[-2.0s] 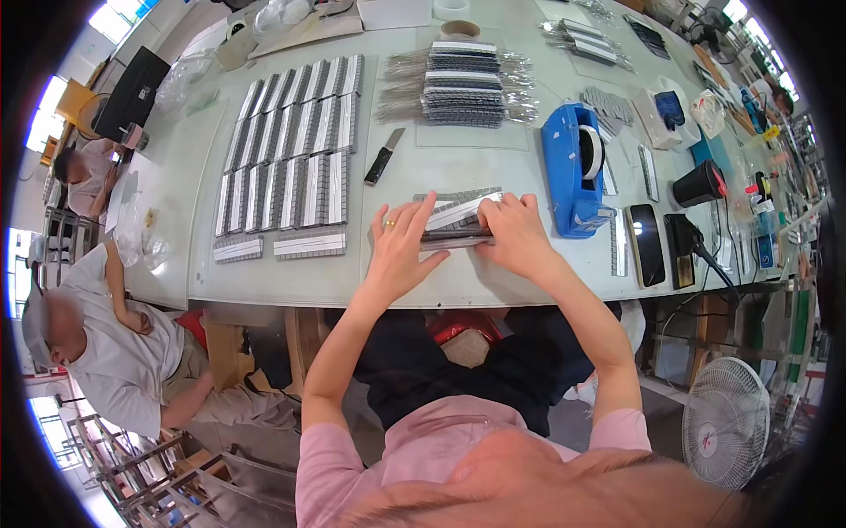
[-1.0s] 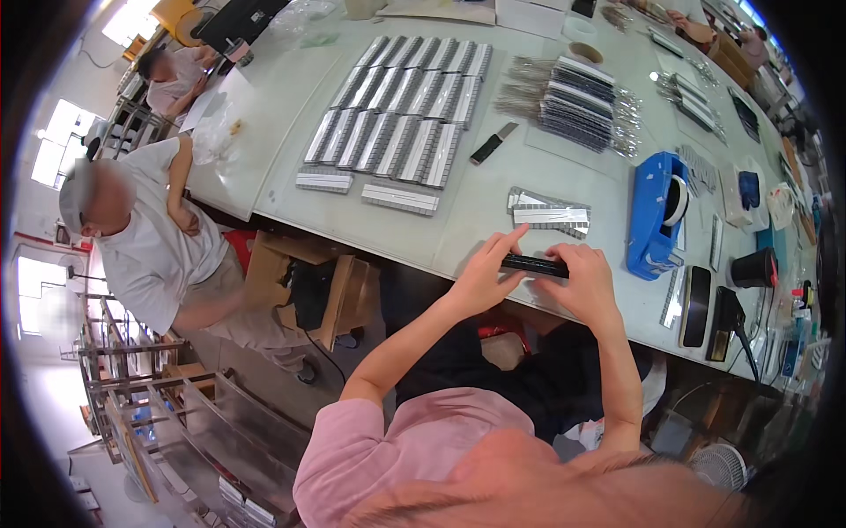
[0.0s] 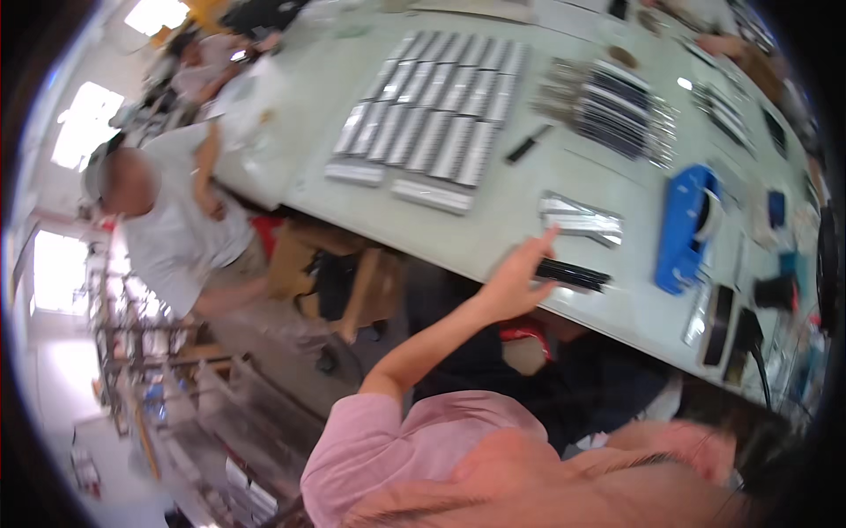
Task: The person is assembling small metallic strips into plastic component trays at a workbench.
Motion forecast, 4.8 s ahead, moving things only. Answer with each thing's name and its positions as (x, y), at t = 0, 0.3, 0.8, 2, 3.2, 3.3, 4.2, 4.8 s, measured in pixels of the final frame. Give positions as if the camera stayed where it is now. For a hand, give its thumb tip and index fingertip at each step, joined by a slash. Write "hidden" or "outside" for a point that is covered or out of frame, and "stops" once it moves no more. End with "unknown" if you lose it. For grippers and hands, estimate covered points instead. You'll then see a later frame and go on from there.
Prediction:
stack of grey strips with white centers: (570, 275) (566, 272) (562, 273) (561, 273) (554, 267) (551, 265) (574, 272) (558, 266)
left hand: (547, 284)/(550, 223) (543, 282)/(548, 225) (539, 281)/(546, 223) (536, 284)/(542, 222) (523, 273)/(528, 216) (521, 274)/(528, 223) (534, 281)/(546, 226) (529, 279)/(519, 210)
right hand: (684, 418)/(684, 422) (598, 307)/(628, 276) (589, 295)/(607, 269) (603, 287)/(607, 283) (580, 282)/(594, 262) (581, 282)/(594, 261) (611, 281)/(613, 271) (604, 283)/(604, 275)

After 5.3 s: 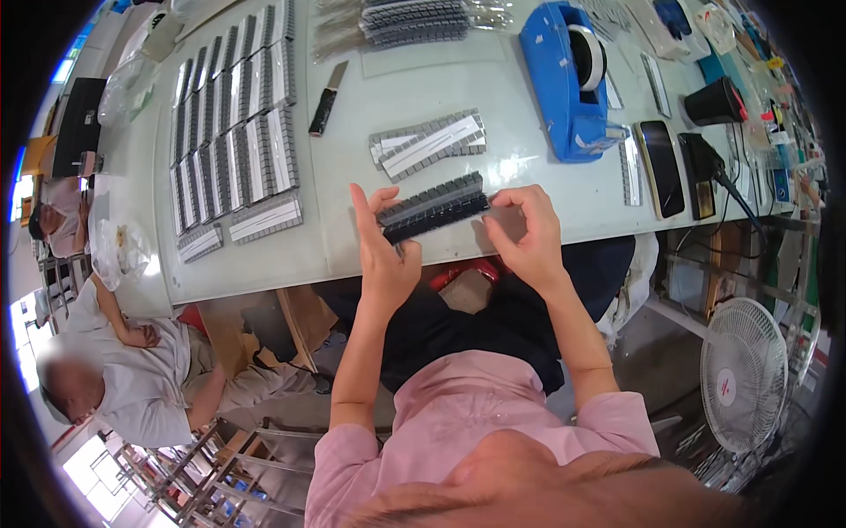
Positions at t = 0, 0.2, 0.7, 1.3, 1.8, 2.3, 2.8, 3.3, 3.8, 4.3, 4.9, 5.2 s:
left hand: (402, 241)/(353, 182) (399, 242)/(355, 178) (399, 244)/(360, 180) (401, 244)/(366, 180) (402, 242)/(367, 177) (403, 240)/(370, 176) (406, 241)/(370, 179) (406, 245)/(413, 194) (409, 246)/(421, 202) stops
right hand: (492, 220)/(499, 206) (489, 220)/(497, 207) (485, 223)/(493, 208) (485, 225)/(492, 216) (484, 221)/(491, 213) (484, 219)/(493, 198) (482, 222)/(485, 193) (483, 222)/(488, 195) (484, 218)/(475, 182) (485, 218)/(478, 184) (485, 218)/(480, 188) (485, 218)/(483, 196)

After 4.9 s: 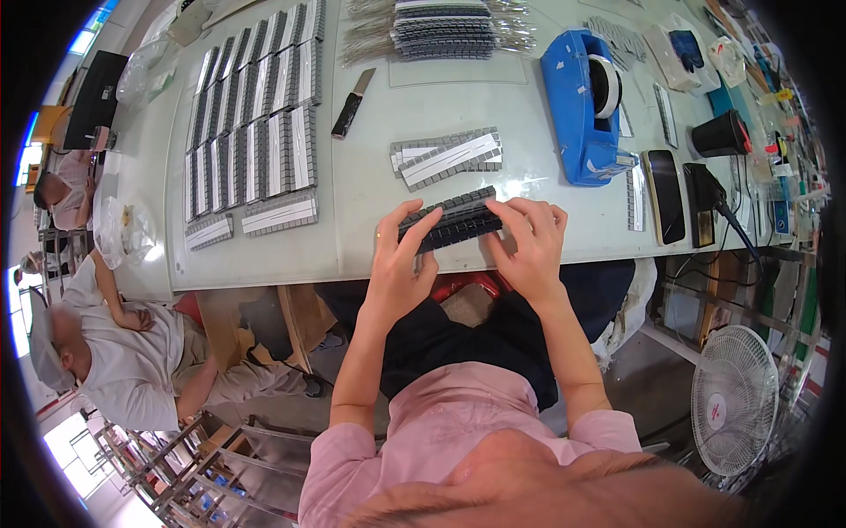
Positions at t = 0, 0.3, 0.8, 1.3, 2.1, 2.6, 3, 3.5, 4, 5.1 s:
stack of grey strips with white centers: (449, 220) (449, 222) (451, 225) (452, 228) (451, 225) (450, 219) (454, 217) (454, 220) (442, 225) (225, 253)
left hand: (422, 252)/(438, 212) (423, 255)/(438, 215) (424, 258)/(433, 217) (426, 258)/(434, 216) (428, 248)/(396, 191) (432, 239)/(388, 186) (433, 241)/(382, 186) (425, 241)/(374, 186) (400, 248)/(342, 192) (207, 263)/(178, 247)
right hand: (495, 232)/(493, 203) (495, 232)/(495, 210) (495, 239)/(483, 200) (493, 238)/(482, 198) (491, 231)/(484, 194) (489, 226)/(502, 181) (486, 227)/(498, 191) (497, 221)/(497, 201) (485, 228)/(490, 208) (235, 253)/(245, 238)

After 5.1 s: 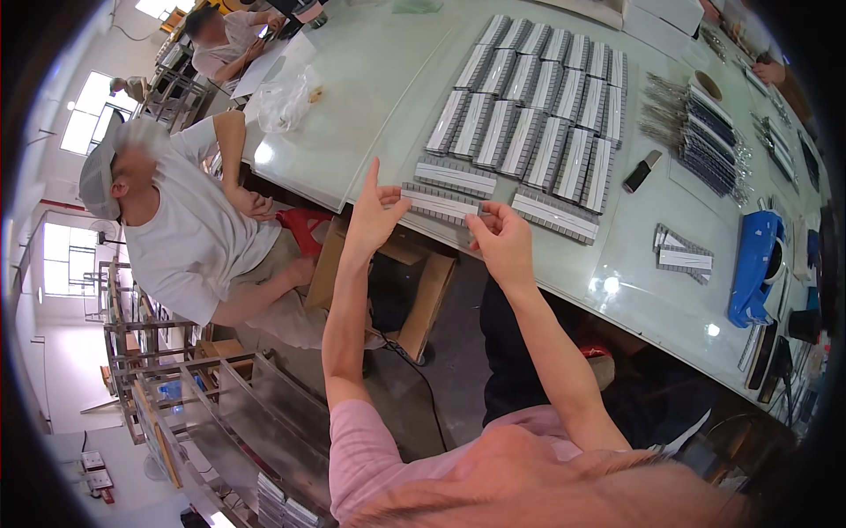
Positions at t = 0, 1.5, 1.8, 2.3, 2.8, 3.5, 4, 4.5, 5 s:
left hand: (407, 199)/(373, 162) (407, 214)/(386, 170) (408, 213)/(389, 171) (411, 217)/(391, 173) (411, 218)/(393, 175) (412, 215)/(398, 174) (413, 212)/(400, 172) stops
right hand: (470, 215)/(478, 206) (471, 222)/(486, 204) (474, 222)/(487, 201) (465, 228)/(482, 201) (464, 232)/(482, 204) (467, 227)/(484, 201) stops

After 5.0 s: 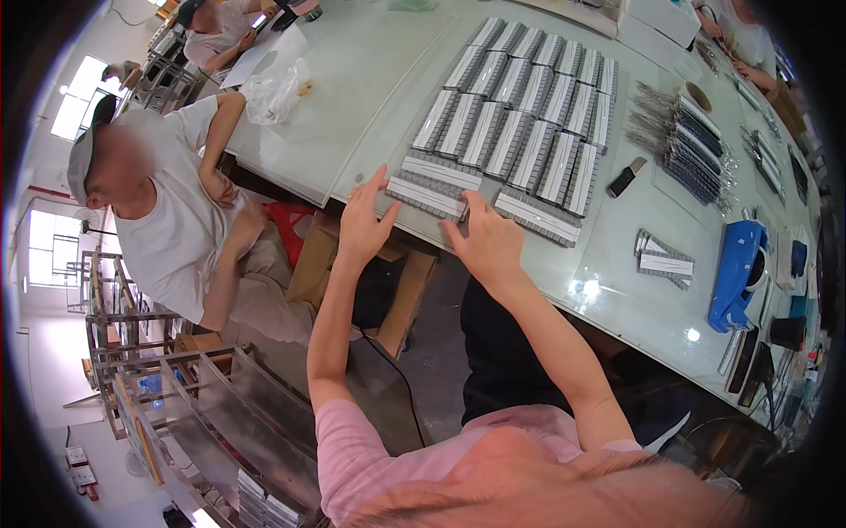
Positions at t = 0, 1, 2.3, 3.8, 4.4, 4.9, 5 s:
stack of grey strips with white centers: (664, 260) (664, 260) (667, 262) (645, 267) (643, 278) (643, 305) (647, 306)
left hand: (395, 204)/(383, 166) (595, 269)/(614, 237) (643, 267)/(667, 232) (630, 266)/(651, 235) (621, 278)/(646, 247) (619, 307)/(644, 269) (619, 306)/(643, 268)
right hand: (448, 223)/(468, 199) (604, 316)/(614, 306) (677, 289)/(690, 274) (651, 283)/(659, 254) (653, 291)/(659, 275) (649, 316)/(658, 303) (653, 320)/(664, 303)

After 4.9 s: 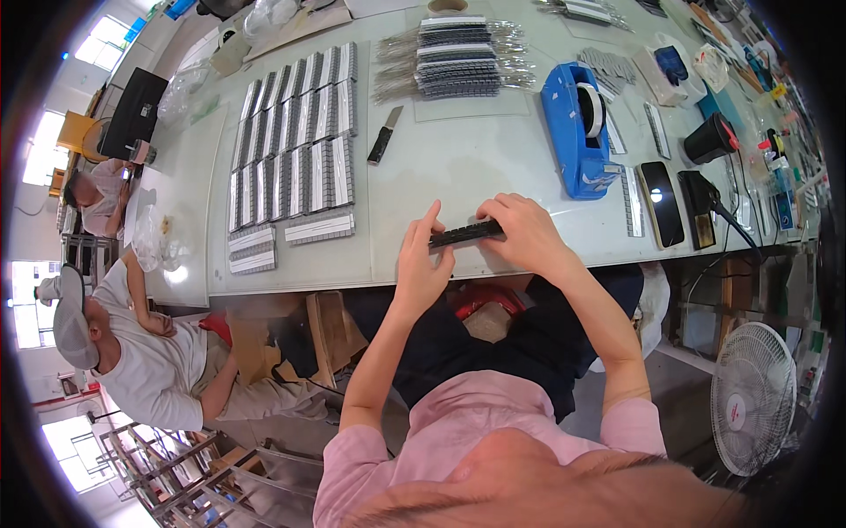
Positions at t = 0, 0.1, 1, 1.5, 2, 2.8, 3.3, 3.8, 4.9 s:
left hand: (448, 249)/(441, 203) (448, 248)/(440, 202) (441, 256)/(447, 206) (436, 259)/(445, 205) (436, 259)/(442, 206) (440, 259)/(448, 206) (440, 260)/(450, 208) (443, 263)/(460, 218) (443, 259)/(458, 218)
right hand: (490, 237)/(488, 220) (494, 238)/(492, 217) (515, 248)/(528, 208) (510, 249)/(527, 236) (509, 250)/(524, 241) (510, 251)/(522, 232) (510, 252)/(523, 235) (511, 255)/(517, 216) (511, 249)/(516, 223)

